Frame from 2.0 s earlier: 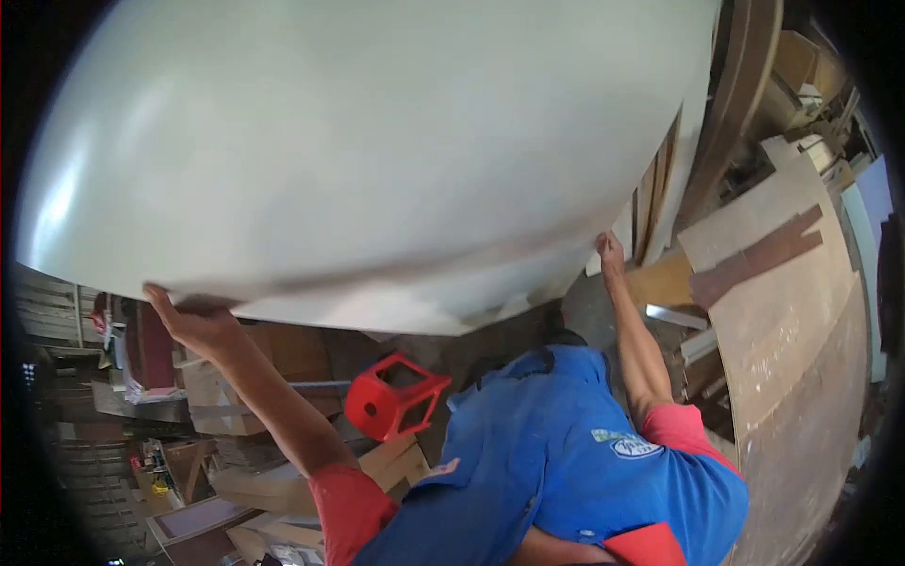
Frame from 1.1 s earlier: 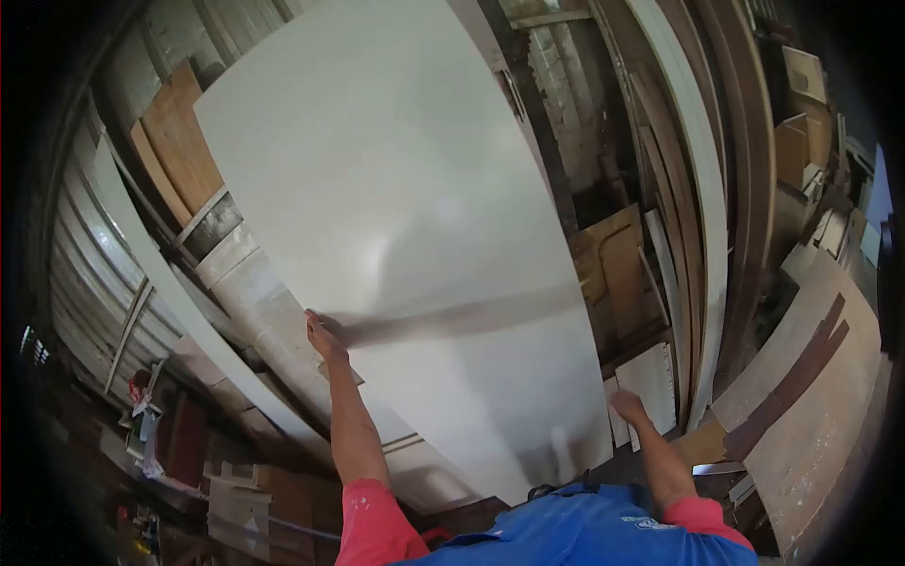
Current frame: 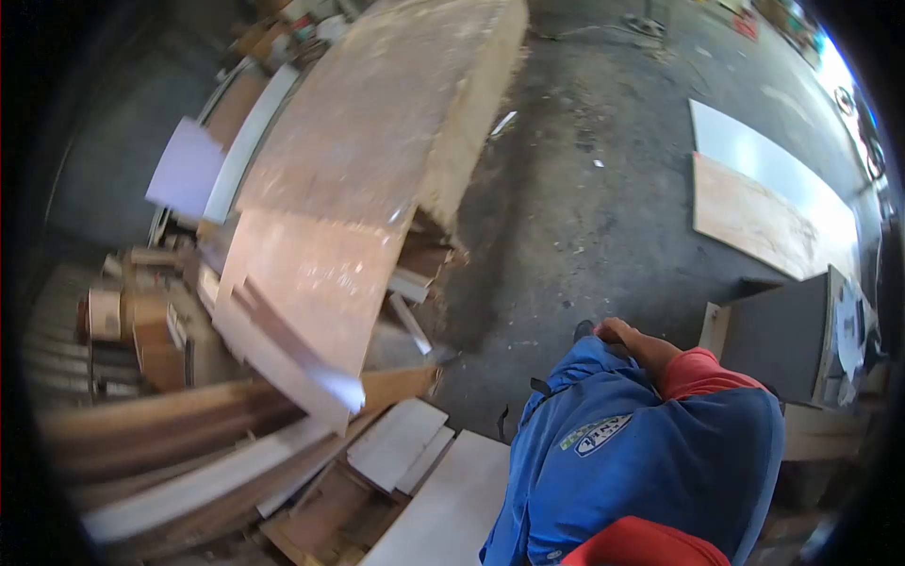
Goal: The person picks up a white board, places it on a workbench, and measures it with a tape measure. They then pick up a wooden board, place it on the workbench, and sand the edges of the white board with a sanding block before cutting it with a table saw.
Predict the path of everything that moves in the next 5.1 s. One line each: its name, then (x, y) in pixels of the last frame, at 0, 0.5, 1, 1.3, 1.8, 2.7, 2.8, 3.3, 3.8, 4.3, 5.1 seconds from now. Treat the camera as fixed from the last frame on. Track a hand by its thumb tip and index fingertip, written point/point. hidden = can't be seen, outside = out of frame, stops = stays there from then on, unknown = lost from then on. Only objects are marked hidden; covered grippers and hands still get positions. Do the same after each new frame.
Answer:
long plywood board with one white face: (761, 219) (761, 219) (761, 219) (761, 219) (761, 219) (700, 208) (698, 207) (731, 201) (783, 157) (780, 121) outside
left hand: (456, 457)/(454, 453) (477, 333)/(473, 340) (517, 118)/(517, 118) (596, 63)/(594, 62) (690, 127)/(688, 131) (695, 158)/(693, 154) (693, 159)/(691, 155) (706, 134)/(702, 134) (711, 98)/(714, 109) (712, 34)/(716, 45) unknown
right hand: (595, 334)/(599, 332) (631, 243)/(629, 245) (675, 238)/(673, 246) (654, 231)/(650, 236) (739, 197)/(735, 201) (706, 234)/(700, 245) (707, 230)/(700, 239) (718, 217)/(707, 221) (726, 142)/(712, 142) (774, 122)/(783, 118) (767, 0)/outside

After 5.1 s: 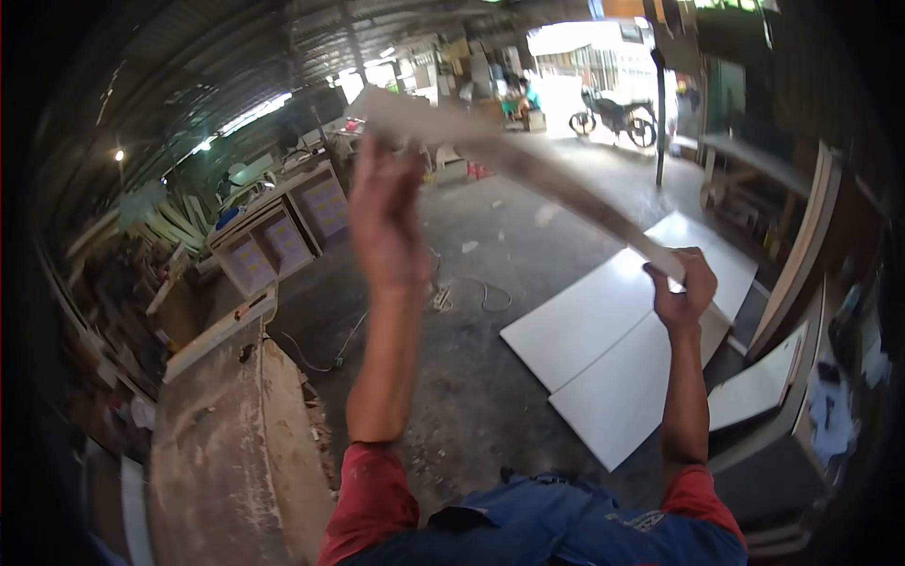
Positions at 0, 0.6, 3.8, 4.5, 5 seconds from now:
long plywood board with one white face: (544, 173) (701, 72) (709, 211) (509, 235) (325, 271)
right hand: (655, 257)/(667, 252) (822, 167)/(827, 163) (860, 258)/(872, 248) unknown

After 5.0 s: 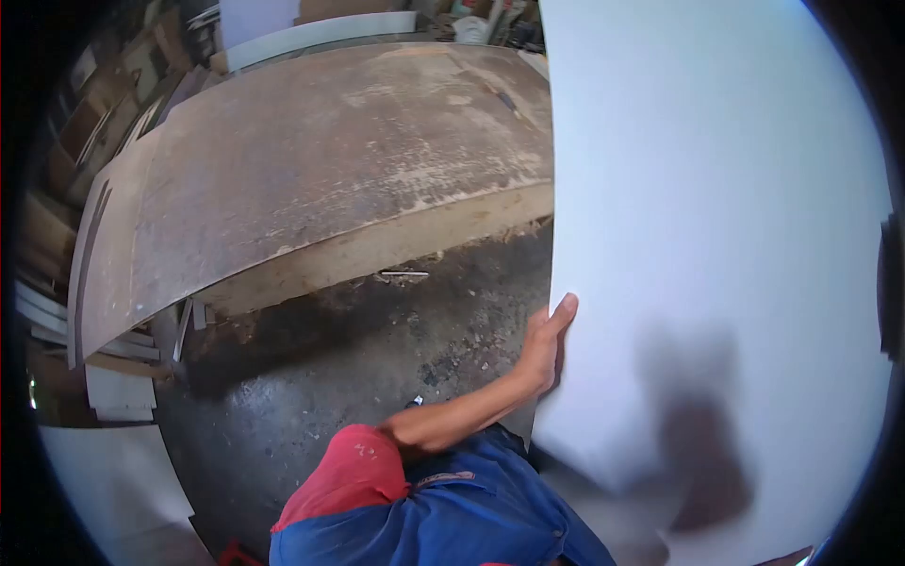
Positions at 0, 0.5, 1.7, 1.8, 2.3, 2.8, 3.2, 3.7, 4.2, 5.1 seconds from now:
long plywood board with one white face: (707, 283) (532, 145) (434, 190) (460, 213) (513, 308) (459, 293) (399, 256) (443, 280) (473, 298) (358, 246)
left hand: (571, 292)/(588, 293) (431, 207)/(446, 223) (309, 133)/(309, 134) (339, 155)/(343, 153) (383, 272)/(394, 250) (401, 266)/(412, 238) (414, 366)/(444, 347) (413, 371)/(440, 337) (418, 373)/(440, 331) (369, 397)/(377, 368)

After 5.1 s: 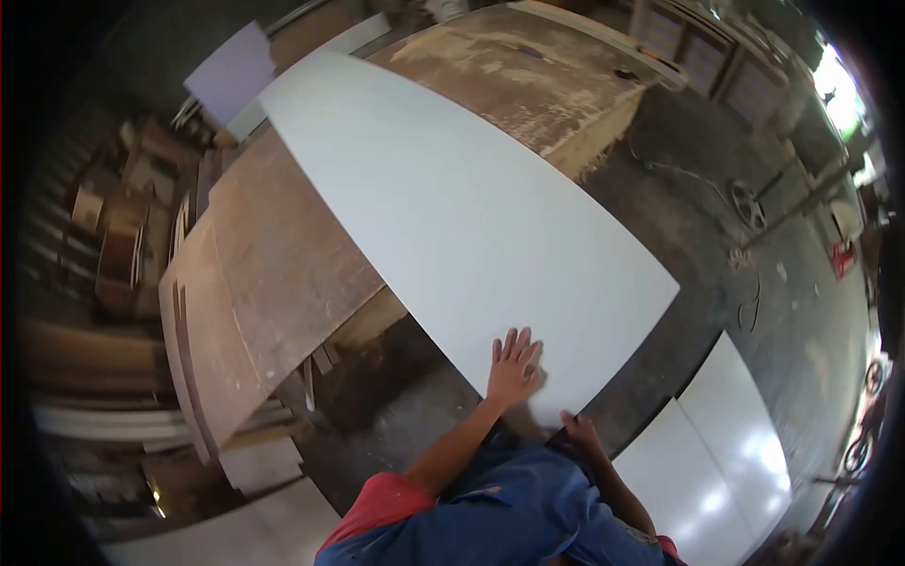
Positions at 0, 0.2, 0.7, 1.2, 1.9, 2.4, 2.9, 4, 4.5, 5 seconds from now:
long plywood board with one white face: (474, 233) (458, 239) (459, 266) (378, 409) (339, 432) (320, 421) (304, 508) (225, 415) (230, 414) (236, 413)
left hand: (535, 367)/(536, 338) (499, 402)/(479, 383) (485, 464)/(492, 466) (471, 548)/(468, 540) outside outside outside (221, 556)/(224, 552) unknown
right hand: (570, 405)/(571, 411) (622, 335)/(625, 335) (626, 278)/(630, 290) (515, 497)/(514, 496) (439, 362)/(445, 366) (396, 338)/(416, 341) (392, 444)/(401, 439) (294, 400)/(309, 398) unknown

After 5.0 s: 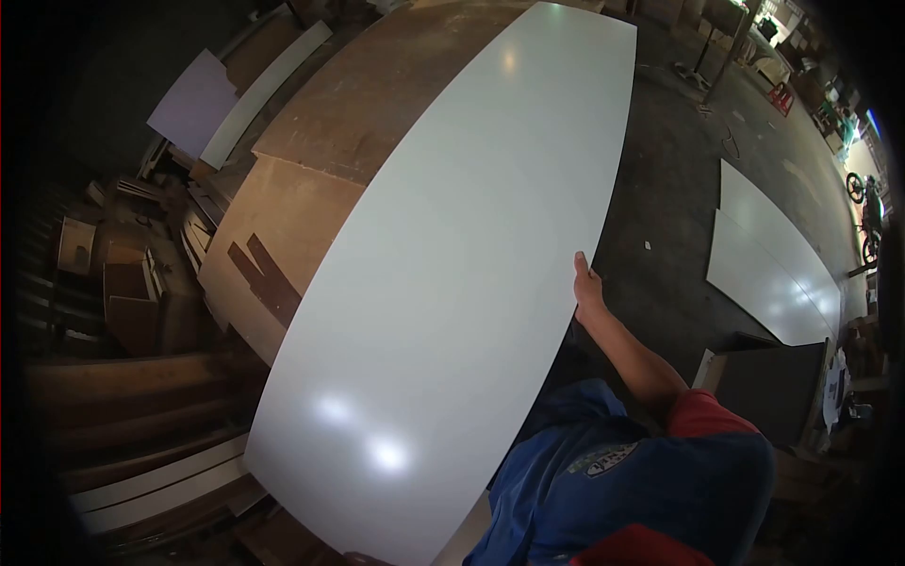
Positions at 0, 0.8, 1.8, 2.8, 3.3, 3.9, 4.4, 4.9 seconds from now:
long plywood board with one white face: (452, 269) (473, 208) (497, 181) stops
left hand: (357, 551)/(344, 552) (353, 462)/(342, 474) (604, 264)/(605, 262) (684, 202)/(679, 204) (703, 200)/(698, 201) (667, 147)/(666, 150) (672, 149)/(674, 155) (619, 173)/(621, 181)
right hand: (577, 250)/(570, 262) (545, 252)/(539, 272) (713, 219)/(707, 221) (721, 166)/(718, 169) (737, 227)/(732, 229) (676, 102)/(673, 103) (675, 92)/(676, 99) (656, 119)/(659, 121)

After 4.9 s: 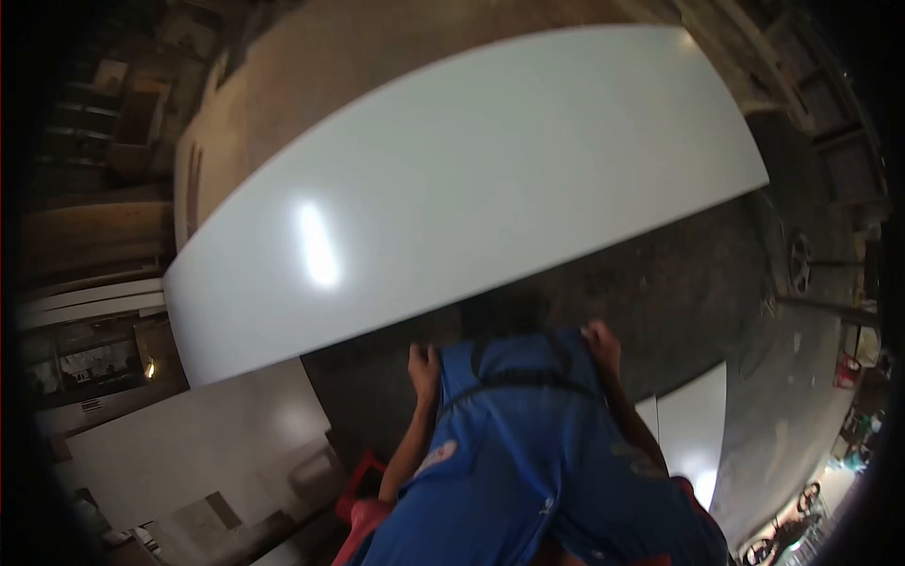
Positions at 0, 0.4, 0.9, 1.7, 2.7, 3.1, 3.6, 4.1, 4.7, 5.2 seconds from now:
long plywood board with one white face: (452, 184) (452, 184) (452, 184) (419, 224) (487, 220) (539, 210) (559, 210) (604, 237) stops
left hand: (430, 339)/(425, 346) (431, 414)/(441, 410) (344, 349)/(351, 349) (284, 349)/(291, 337) (285, 294)/(298, 294) (308, 180)/(317, 184) (327, 126)/(328, 131) (511, 231)/(515, 229) (428, 466)/(433, 460) (455, 540)/(459, 546)
right hand: (586, 324)/(592, 328) (609, 367)/(606, 383) (660, 245)/(635, 246) (660, 223)/(640, 240) (711, 348)/(695, 345) (652, 388)/(635, 384) (568, 351)/(572, 371) (478, 288)/(460, 284) (443, 490)/(446, 483) (415, 562)/(434, 563)

